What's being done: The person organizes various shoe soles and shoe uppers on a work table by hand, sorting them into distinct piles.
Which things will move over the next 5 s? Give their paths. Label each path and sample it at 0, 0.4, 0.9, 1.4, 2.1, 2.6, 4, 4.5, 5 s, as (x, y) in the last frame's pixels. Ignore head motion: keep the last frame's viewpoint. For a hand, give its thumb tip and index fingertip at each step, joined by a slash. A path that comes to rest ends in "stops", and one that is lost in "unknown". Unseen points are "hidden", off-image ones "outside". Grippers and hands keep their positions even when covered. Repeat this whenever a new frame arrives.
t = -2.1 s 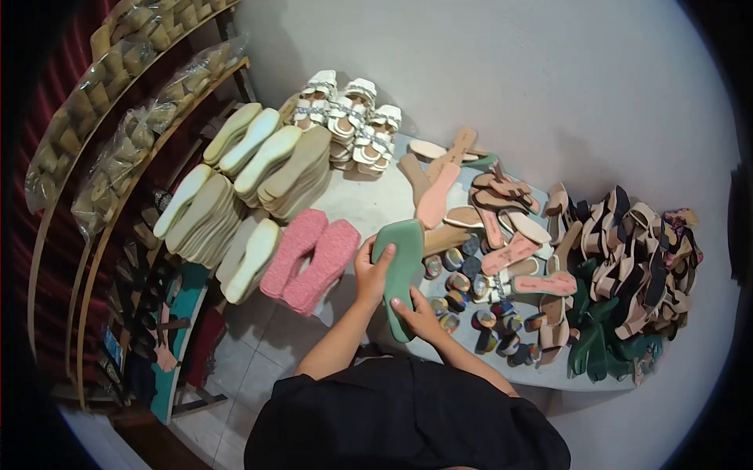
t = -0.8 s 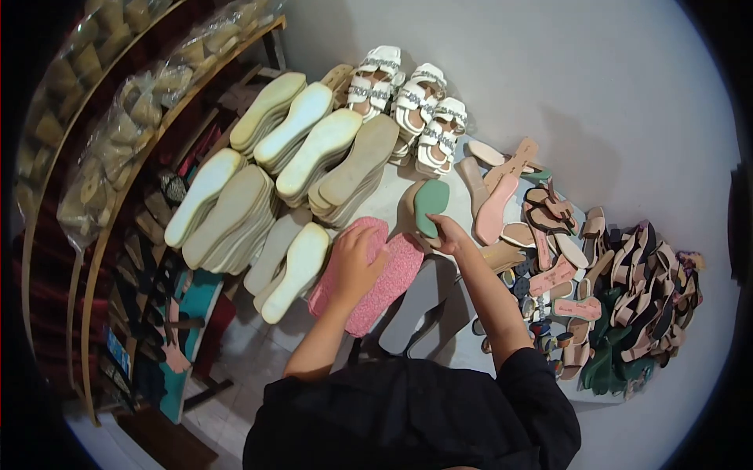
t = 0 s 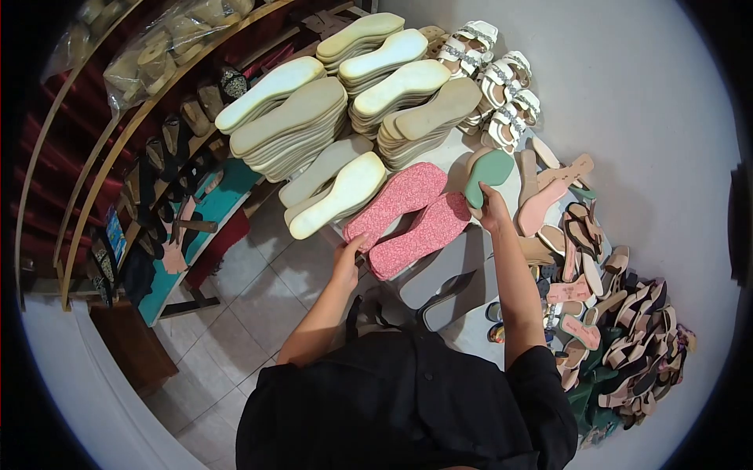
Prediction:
green insole: (486, 175) (485, 176) (483, 177) (475, 168) (458, 154) (463, 146) (454, 153) stops
stack of speckled pink soles: (394, 202) (387, 214) (395, 217) (395, 217) (395, 217) (395, 217) (408, 191) (383, 213) (375, 221)
stack of speckled pink soles: (421, 234) (421, 234) (419, 235) (417, 240) (409, 254) stops
left hand: (365, 237)/(363, 234) (355, 247)/(353, 244) (367, 267)/(370, 264) (379, 276)/(378, 281) (335, 281)/(302, 270) (451, 185)/(450, 154) (387, 227)/(371, 193) (349, 246)/(346, 236) (333, 251)/(337, 242)
right hand: (481, 182)/(471, 184) (479, 183)/(469, 185) (477, 184)/(468, 186) (470, 173)/(460, 175) (441, 157)/(440, 164) (476, 149)/(472, 150) (462, 153)/(466, 171) (422, 184)/(428, 182) (408, 195)/(420, 185)

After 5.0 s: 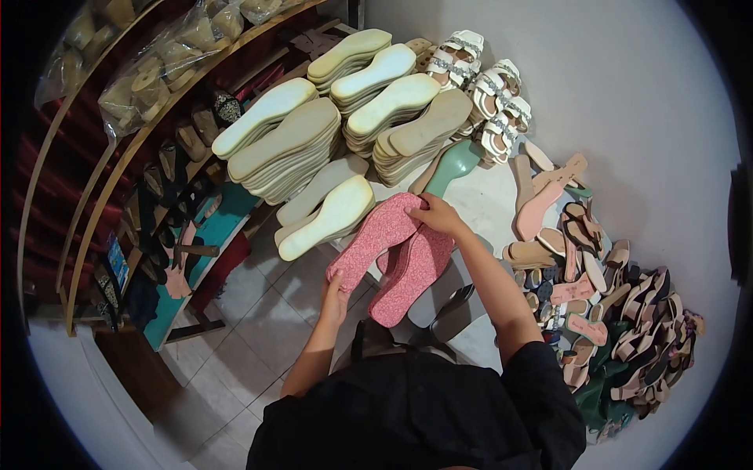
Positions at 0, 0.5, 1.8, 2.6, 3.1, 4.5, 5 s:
stack of speckled pink soles: (413, 274) (413, 265) (421, 245) (416, 257) (411, 264) (423, 261) (423, 261)
left hand: (336, 270)/(339, 261) (388, 311)/(377, 292) (397, 268)/(381, 257) (391, 290)/(383, 279) (367, 293)/(360, 285) (446, 188)/(430, 178) (454, 186)/(433, 173)
right hand: (406, 210)/(417, 199) (426, 240)/(434, 221) (446, 218)/(451, 222) (436, 225)/(440, 226) (434, 223)/(441, 214) (501, 250)/(505, 243) (510, 262)/(513, 255)

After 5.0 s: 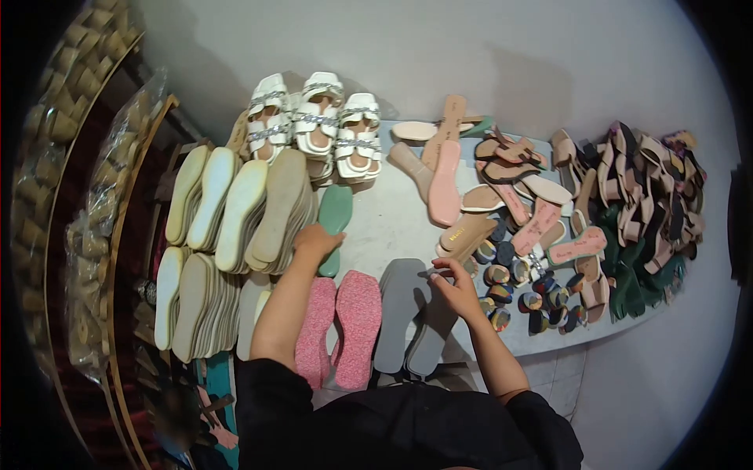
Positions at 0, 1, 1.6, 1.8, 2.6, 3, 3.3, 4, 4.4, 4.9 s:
green insole: (333, 226) (383, 246) (383, 246) (383, 246) hidden hidden hidden hidden hidden hidden
green insole with pink underside: (576, 248) (584, 244) (591, 295) (576, 301) (335, 228) (330, 217) (331, 217) (335, 225) stops
smooth pink insole: (535, 228) (535, 228) (535, 228) (535, 228) (535, 228) (535, 228) (535, 228) (535, 228) (535, 227) (536, 246)
left hand: (342, 237)/(320, 237) (549, 309)/(537, 295) (564, 308)/(573, 279) (549, 328)/(557, 301) (341, 268)/(319, 259) (337, 253)/(326, 246) (334, 258)/(324, 252) (390, 248)/(370, 233) (513, 261)/(504, 246) (539, 258)/(513, 233)
right hand: (434, 277)/(435, 264) (598, 245)/(596, 237) (604, 297)/(601, 274) (591, 297)/(588, 269) (515, 262)/(512, 237) (510, 262)/(506, 244) (510, 260)/(507, 244) (528, 256)/(526, 241) (538, 239)/(539, 220) (540, 249)/(534, 242)

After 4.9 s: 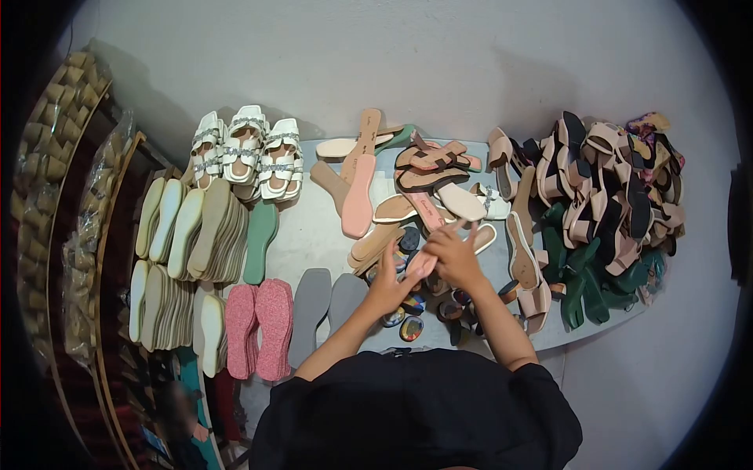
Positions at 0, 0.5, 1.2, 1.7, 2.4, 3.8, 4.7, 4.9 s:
smooth pink insole: (433, 255) (373, 247) (311, 284) (295, 299) (248, 240) (252, 230) (243, 243) (243, 243)
tan insole with pink underside: (426, 211) (424, 207) (415, 228) (436, 251) (302, 239) (296, 243) stops
left hand: (419, 268)/(396, 243) (363, 273)/(384, 261) (333, 309)/(293, 281) (317, 321)/(275, 289) (257, 263)/(245, 258) (258, 263)/(244, 249) (305, 282)/(306, 279) (312, 288)/(313, 290)
right hand: (435, 257)/(427, 251) (404, 243)/(413, 214) (440, 261)/(431, 246) (409, 303)/(405, 271) (307, 252)/(307, 253) (302, 229)/(314, 220) (403, 216)/(396, 196) (409, 210)/(400, 194)

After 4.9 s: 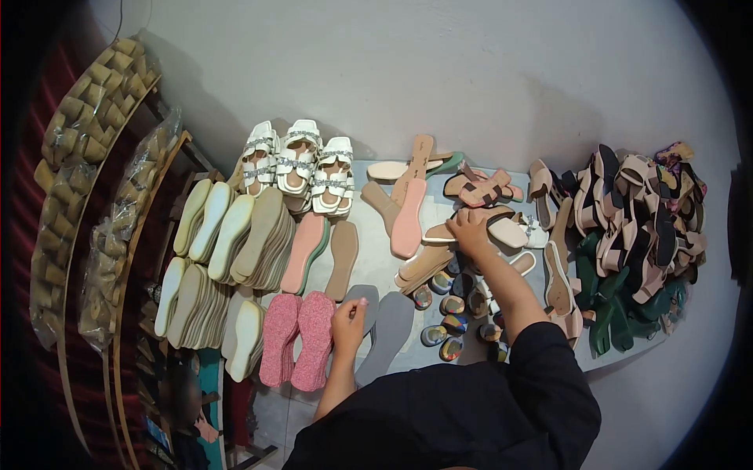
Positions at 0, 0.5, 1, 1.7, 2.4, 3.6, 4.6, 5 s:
white insole with tan underside: (449, 233) (478, 212) (413, 275) (327, 312) (272, 277) (307, 242) (302, 249) (302, 249)
black insole with tan underside: (489, 215) (489, 215) (489, 215) (479, 209) (367, 255) (338, 255) stops
left hand: (364, 303)/(364, 304) (382, 302)/(377, 295) (428, 319)/(389, 279) (350, 341)/(311, 319) (279, 313)/(248, 289) (305, 265)/(288, 246) (311, 284)/(297, 269) (379, 275)/(372, 262)
right hand: (457, 235)/(449, 219) (476, 212)/(476, 199) (420, 288)/(413, 277) (489, 212)/(489, 199) (387, 239)/(384, 239) (353, 244)/(361, 236) (392, 255)/(398, 241) (464, 269)/(469, 255)

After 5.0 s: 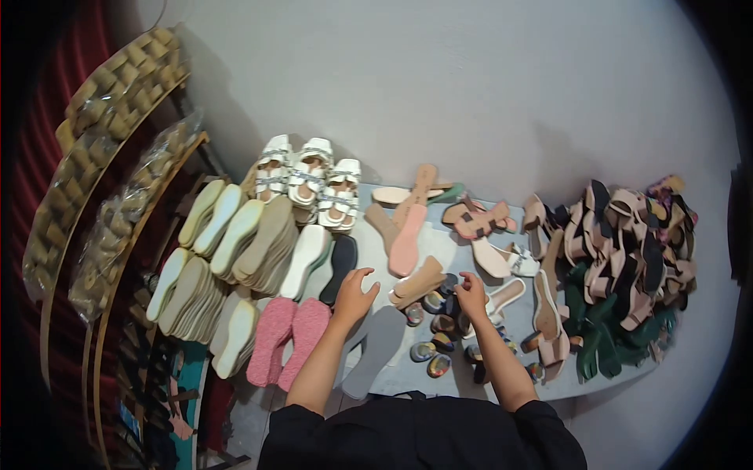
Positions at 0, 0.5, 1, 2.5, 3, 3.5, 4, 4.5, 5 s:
smooth pink insole: (406, 241) (409, 236) (407, 248) (313, 303) (301, 304) (364, 363) (333, 283) (343, 266) (343, 259)
tan insole: (381, 224) (381, 224) (381, 224) (386, 245) (410, 212) (366, 296) (300, 271) (303, 249) (303, 247)
left hand: (376, 285)/(371, 272) (411, 267)/(390, 251) (403, 266)/(394, 259) (262, 304)/(265, 294) (256, 290)/(253, 284) (329, 300)/(321, 286) (317, 300)/(285, 277) (303, 272)/(286, 261) (308, 272)/(287, 260)
right hand: (456, 289)/(462, 277) (455, 283)/(456, 267) (420, 215)/(411, 196) (384, 246)/(375, 245) (413, 208)/(409, 204) (373, 293)/(369, 285) (350, 276)/(350, 259) (356, 259)/(361, 249) (356, 249)/(356, 243)

